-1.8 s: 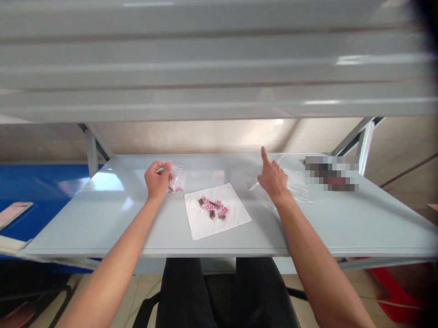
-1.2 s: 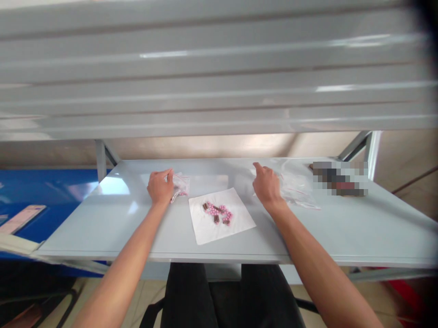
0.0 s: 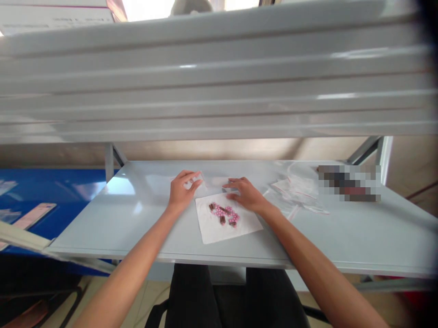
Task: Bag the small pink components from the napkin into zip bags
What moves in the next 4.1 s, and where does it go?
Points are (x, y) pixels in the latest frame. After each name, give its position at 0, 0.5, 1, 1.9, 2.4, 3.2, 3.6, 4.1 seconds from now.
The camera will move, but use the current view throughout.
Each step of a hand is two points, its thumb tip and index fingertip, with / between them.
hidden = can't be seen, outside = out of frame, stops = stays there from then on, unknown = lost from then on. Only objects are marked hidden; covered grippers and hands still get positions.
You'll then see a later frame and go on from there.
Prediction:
small clear zip bag: (196, 185) (200, 189) (208, 192) (205, 194) (207, 194) (204, 194) (206, 191) (206, 196)
left hand: (200, 180)/(201, 173) (204, 180)/(204, 177) (209, 185)/(208, 178) (210, 187)/(210, 180) stops
right hand: (229, 195)/(223, 188) (217, 199)/(213, 199) (220, 185)/(218, 184) (222, 198)/(219, 200) (223, 199)/(219, 200) (221, 191)/(220, 192) stops

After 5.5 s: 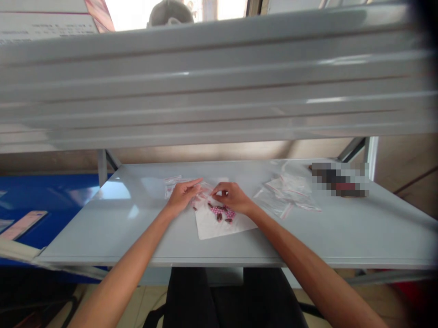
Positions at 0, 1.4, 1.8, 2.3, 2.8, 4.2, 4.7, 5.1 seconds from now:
left hand: (203, 187)/(203, 179) (201, 185)/(199, 178) (204, 188)/(203, 180) (200, 183)/(202, 185) (203, 186)/(202, 189) (206, 192)/(203, 193) (203, 189)/(199, 190) (205, 193)/(202, 192)
right hand: (215, 195)/(209, 196) (218, 200)/(216, 202) (210, 187)/(209, 193) (212, 185)/(212, 185) (208, 186)/(209, 193) (206, 191)/(208, 196) (207, 190)/(209, 197) (206, 193)/(212, 201)

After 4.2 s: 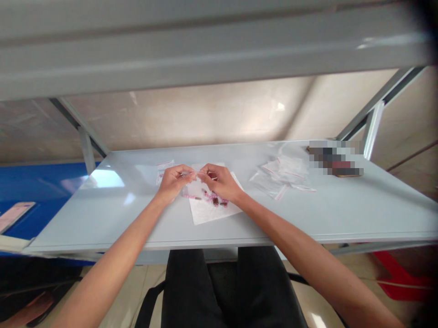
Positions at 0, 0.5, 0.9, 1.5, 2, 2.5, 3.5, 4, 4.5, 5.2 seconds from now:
small clear zip bag: (196, 185) (195, 183) (196, 185) (197, 184) (198, 183) (180, 177) (168, 175) (162, 174) stops
small clear zip bag: hidden hidden hidden hidden hidden hidden hidden (260, 182) (198, 160) (187, 176)
left hand: (199, 175)/(195, 177) (195, 172)/(191, 173) (197, 177)/(195, 176) (195, 171)/(194, 178) (196, 171)/(194, 177) (182, 160)/(184, 165) (186, 167)/(186, 159) (176, 161)/(177, 152) (197, 152)/(197, 153) (193, 172)/(192, 165)
right hand: (199, 175)/(201, 180) (200, 172)/(202, 181) (199, 176)/(206, 184) (200, 172)/(201, 179) (200, 172)/(204, 181) (210, 163)/(207, 161) (252, 172)/(247, 168) (256, 183)/(257, 183) (211, 170)/(211, 161) (209, 181)/(205, 183)

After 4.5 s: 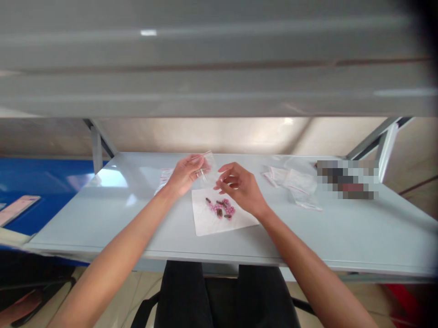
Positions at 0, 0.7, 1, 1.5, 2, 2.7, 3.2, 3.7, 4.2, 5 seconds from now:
small clear zip bag: (207, 169) (194, 184) (203, 190) (199, 187) (201, 191) (202, 190) (202, 192) (202, 192) (204, 194) (204, 195)
left hand: (206, 162)/(205, 162) (200, 181)/(199, 174) (209, 187)/(209, 177) (204, 181)/(205, 173) (205, 185)/(206, 176) (205, 184)/(206, 175) (206, 188)/(208, 177) (206, 187)/(206, 175) (207, 191)/(209, 181) (206, 187)/(206, 176)
right hand: (219, 182)/(220, 172) (215, 192)/(211, 193) (212, 181)/(210, 182) (215, 206)/(213, 208) (217, 190)/(215, 188) (217, 201)/(210, 197) (218, 185)/(214, 183) (218, 208)/(216, 210) (215, 183)/(211, 183) (219, 193)/(217, 194)

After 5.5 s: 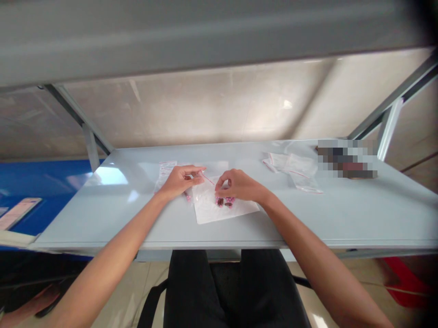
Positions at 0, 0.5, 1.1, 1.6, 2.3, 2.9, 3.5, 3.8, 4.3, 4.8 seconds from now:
left hand: (204, 180)/(206, 170) (205, 181)/(207, 171) (202, 171)/(204, 174) (203, 173)/(201, 177) (203, 173)/(199, 177) (202, 175)/(199, 175) (202, 176)/(199, 176) (200, 172)/(197, 175) (201, 174)/(199, 173) (201, 172)/(199, 179)
right hand: (220, 192)/(218, 193) (217, 181)/(216, 182) (209, 175)/(207, 169) (205, 174)/(205, 180) (203, 176)/(203, 180) (204, 175)/(204, 180) (204, 175)/(204, 180) (206, 173)/(208, 179) (203, 173)/(205, 179) (204, 171)/(205, 177)

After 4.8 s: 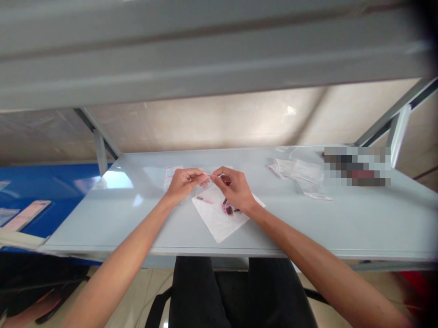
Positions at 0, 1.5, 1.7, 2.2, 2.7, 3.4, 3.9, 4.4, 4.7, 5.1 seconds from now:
small clear zip bag: (207, 190) (205, 190) (204, 190) (206, 190) (210, 190) (177, 187) (180, 181) stops
small clear zip bag: hidden hidden hidden hidden hidden hidden (276, 172) (237, 166) (214, 165) (195, 169)
left hand: (208, 177)/(207, 184) (207, 177)/(205, 180) (208, 177)/(206, 180) (208, 175)/(204, 177) (212, 175)/(209, 182) (172, 171)/(172, 179) (180, 191)/(180, 175) (197, 181)/(192, 157) (212, 159)/(208, 156) (200, 163)/(197, 162)
right hand: (212, 176)/(212, 182) (210, 179)/(209, 183) (212, 178)/(212, 182) (213, 178)/(212, 182) (211, 178)/(211, 184) (230, 167)/(230, 172) (272, 168)/(271, 168) (237, 165)/(228, 161) (232, 170)/(225, 160) (236, 190)/(226, 191)

